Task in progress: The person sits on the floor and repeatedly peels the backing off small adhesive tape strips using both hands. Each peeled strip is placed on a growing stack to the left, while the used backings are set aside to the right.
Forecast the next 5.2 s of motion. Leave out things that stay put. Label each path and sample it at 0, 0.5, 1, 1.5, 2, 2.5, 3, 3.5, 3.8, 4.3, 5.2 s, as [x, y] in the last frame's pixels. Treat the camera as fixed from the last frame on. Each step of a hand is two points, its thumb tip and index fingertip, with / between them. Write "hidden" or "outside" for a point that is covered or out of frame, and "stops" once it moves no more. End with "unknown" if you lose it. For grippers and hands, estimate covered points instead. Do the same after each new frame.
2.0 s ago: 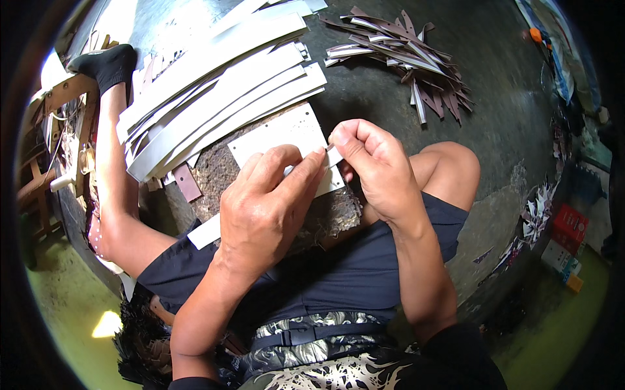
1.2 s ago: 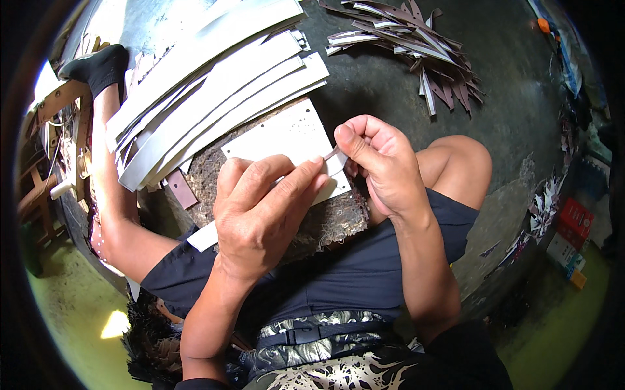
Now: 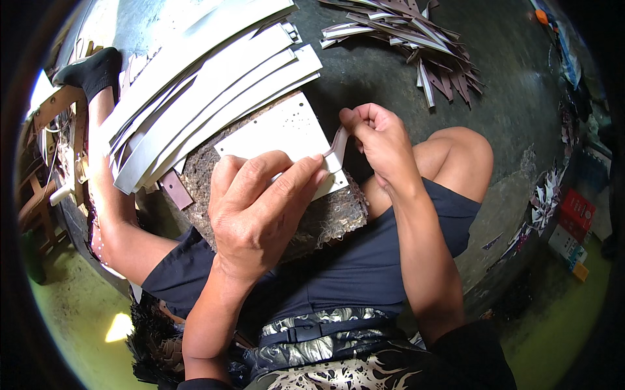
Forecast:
mauve and white strip with holes: [333, 160] [334, 160] [336, 158] [334, 160] [337, 157] [342, 147] [291, 248] [259, 194] [213, 224] stops
left hand: [310, 179]/[316, 159] [312, 179]/[316, 160] [314, 180]/[317, 162] [312, 180]/[312, 165] [313, 178]/[314, 163] [318, 175]/[323, 156] [315, 245]/[283, 175] [298, 200]/[294, 166] [312, 174]/[312, 154] [319, 177]/[317, 156] [319, 173]/[317, 153]
right hand: [338, 110]/[342, 121] [343, 106]/[353, 114] [359, 89]/[373, 97] [334, 132]/[381, 73] [341, 124]/[375, 86] [342, 121]/[371, 93] [311, 262]/[282, 209] [326, 164]/[328, 157] [332, 154]/[328, 142] [329, 137]/[322, 141] [325, 127]/[322, 137]

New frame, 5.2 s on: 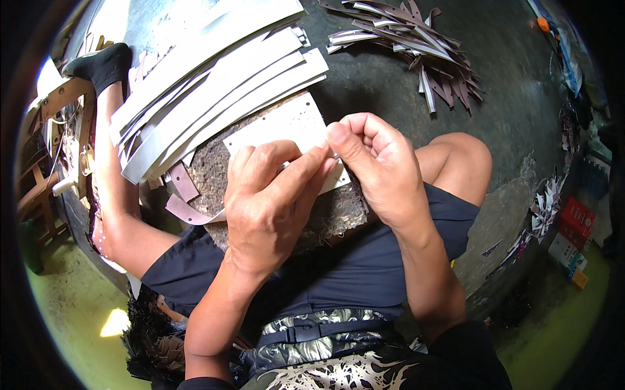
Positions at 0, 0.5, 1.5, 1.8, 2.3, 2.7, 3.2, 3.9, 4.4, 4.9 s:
mauve and white strip with holes: [221, 215] [331, 153] [333, 156] [332, 156] [334, 155] [336, 149] [336, 148] [339, 143] [424, 156] [291, 241]
left hand: [323, 171]/[321, 151] [317, 174]/[316, 153] [316, 177]/[320, 151] [316, 176]/[318, 153] [317, 177]/[318, 154] [318, 174]/[318, 154] [317, 173]/[315, 155] [316, 172]/[320, 152] [357, 207]/[362, 192] [211, 204]/[250, 175]
right hand: [330, 127]/[327, 137] [337, 119]/[331, 130] [341, 114]/[341, 121] [340, 112]/[345, 122] [349, 107]/[357, 115] [366, 97]/[376, 104] [343, 126]/[378, 81] [342, 123]/[369, 96] [400, 156]/[444, 123] [348, 278]/[346, 280]

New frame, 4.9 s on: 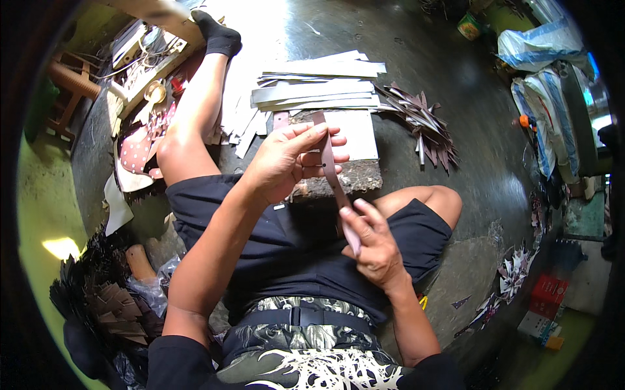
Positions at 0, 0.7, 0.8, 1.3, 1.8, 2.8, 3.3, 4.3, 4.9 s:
mauve and white strip with holes: [335, 183] [321, 189] [323, 187] [442, 133] hidden hidden hidden hidden hidden
mauve and white strip: hidden hidden hidden hidden hidden [331, 151] [293, 149] stops
left hand: [318, 125]/[335, 130] [307, 122]/[319, 128] [308, 123]/[319, 127] [384, 126]/[385, 121] [439, 196]/[467, 324] [334, 148]/[339, 123] [362, 150]/[368, 139] [357, 153]/[365, 139] [354, 155]/[361, 141]
right hand: [353, 248]/[352, 246] [329, 229]/[326, 217] [333, 227]/[329, 215] [453, 149]/[449, 145] [377, 90]/[378, 84] [362, 152]/[364, 147] [372, 146]/[369, 142] [370, 138]/[364, 146] [370, 135]/[365, 144]

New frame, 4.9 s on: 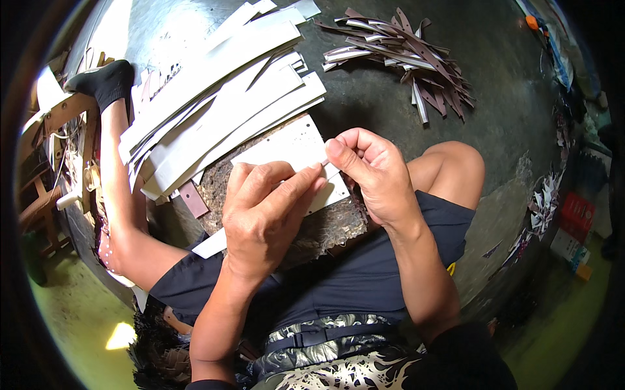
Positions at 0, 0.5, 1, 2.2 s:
mauve and white strip: [220, 241] [332, 168] stops
right hand: [328, 142]/[326, 154] [336, 137]/[333, 144] [337, 128]/[337, 140] [349, 115]/[358, 125]

